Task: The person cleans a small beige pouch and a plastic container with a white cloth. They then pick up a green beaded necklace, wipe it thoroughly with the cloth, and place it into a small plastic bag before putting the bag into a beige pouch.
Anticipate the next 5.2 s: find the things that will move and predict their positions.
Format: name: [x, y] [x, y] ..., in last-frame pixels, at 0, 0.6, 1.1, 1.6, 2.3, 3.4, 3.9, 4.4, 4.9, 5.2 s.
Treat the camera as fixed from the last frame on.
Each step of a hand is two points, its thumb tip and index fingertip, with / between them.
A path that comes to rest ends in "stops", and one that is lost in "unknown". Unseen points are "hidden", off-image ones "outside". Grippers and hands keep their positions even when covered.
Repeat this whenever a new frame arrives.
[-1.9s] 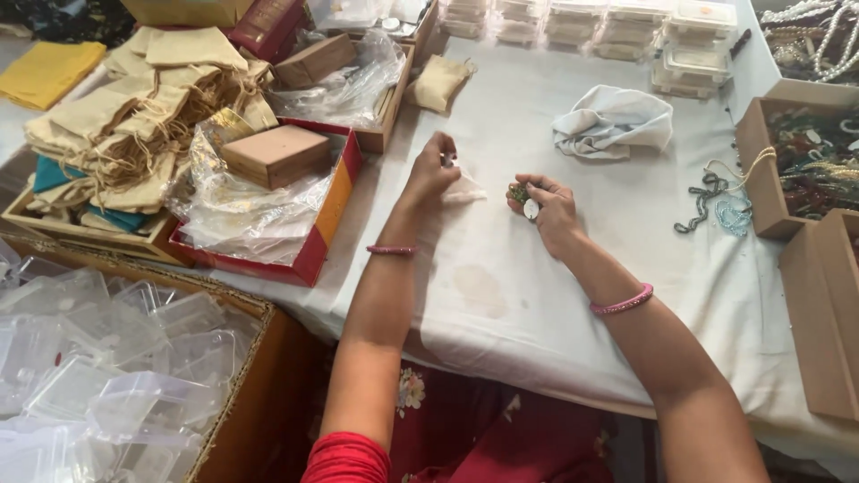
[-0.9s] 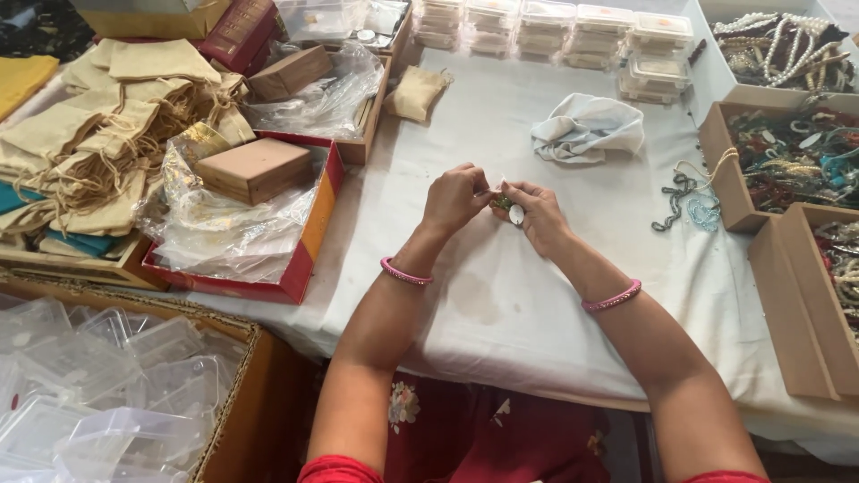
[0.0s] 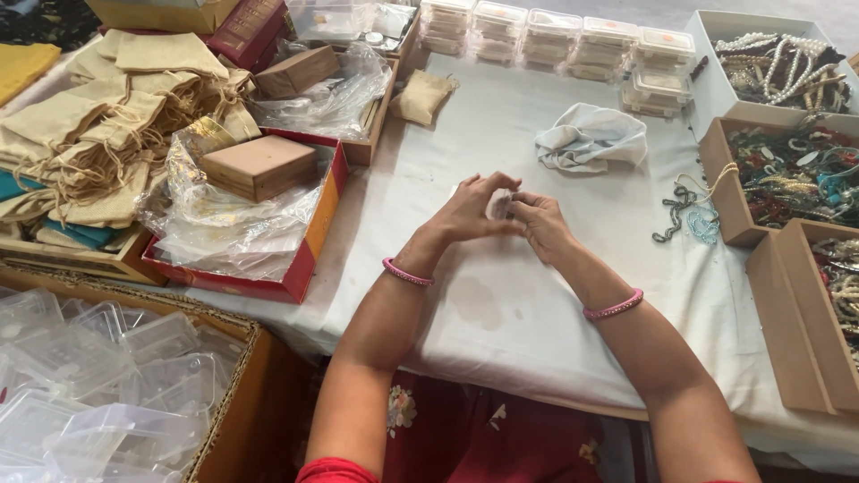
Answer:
green beaded necklace: [511, 212] [515, 217] [516, 216] [528, 195] [522, 188] hidden [505, 195] [516, 214] [508, 217] [508, 217]
small clear plastic bag: [501, 205] [501, 213] [505, 208] [499, 203] [518, 205] [497, 182] [517, 181] [514, 195] [500, 200] [500, 200]
left hand: [520, 219]/[514, 195] [517, 242]/[512, 170] [523, 233]/[493, 174] [497, 202]/[487, 184] [532, 226]/[525, 177] [527, 186]/[489, 153] [519, 206]/[516, 176] [522, 193]/[517, 166] [459, 157]/[441, 124] [315, 62]/[274, 18]
right hand: [509, 200]/[505, 204] [511, 198]/[508, 200] [509, 200]/[506, 200] [535, 186]/[526, 181] [516, 196]/[512, 174] [488, 222]/[500, 188] [543, 169]/[541, 155] [569, 187]/[585, 162] [561, 187]/[569, 169] [563, 185]/[571, 166]

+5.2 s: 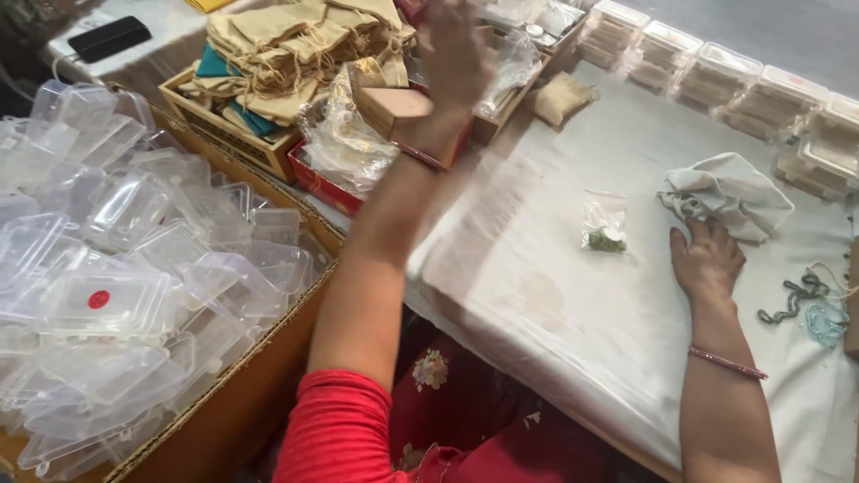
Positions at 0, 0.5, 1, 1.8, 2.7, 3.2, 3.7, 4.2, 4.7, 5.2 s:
small clear plastic bag: [604, 223] [604, 223] [611, 226] [611, 239] [615, 230] [612, 227] [626, 222] [624, 227] [623, 232] [621, 236]
beige drawstring pouch: hidden [252, 34] [525, 47] [559, 163] [559, 163] [559, 162] [619, 201] [619, 213] [602, 203] [610, 205]
left hand: [482, 43]/outside [313, 60]/[272, 31] [541, 92]/[529, 61] [599, 233]/[605, 223] [610, 236]/[606, 223] [566, 180]/[563, 181] [609, 219]/[614, 200] [613, 218]/[625, 206] [612, 228]/[622, 205] [613, 227]/[626, 198]
right hand: [674, 230]/[691, 215] [669, 230]/[685, 215] [630, 224]/[644, 206] [626, 238]/[627, 224] [619, 240]/[622, 221] [621, 234]/[626, 225] [630, 233]/[626, 218] [618, 234]/[620, 228] [618, 239]/[621, 224] [622, 236]/[632, 223]

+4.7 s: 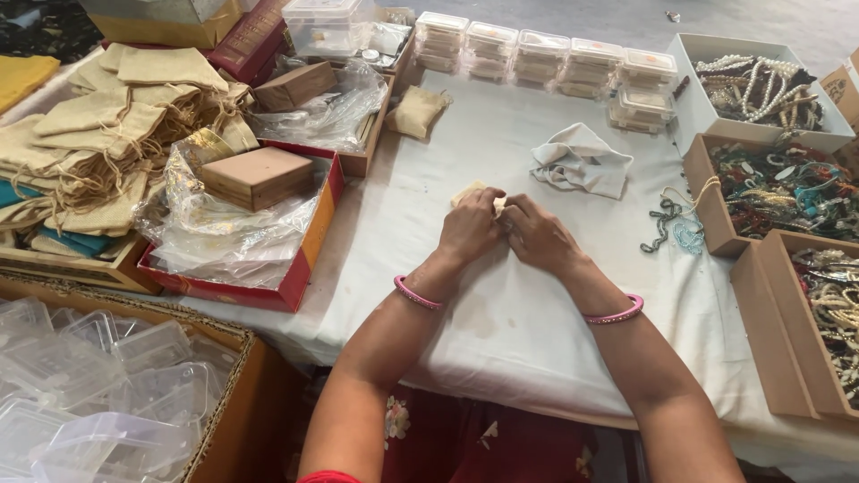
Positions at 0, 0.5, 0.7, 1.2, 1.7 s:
beige drawstring pouch: [483, 199] [491, 198] [495, 200] [505, 208] [505, 206]

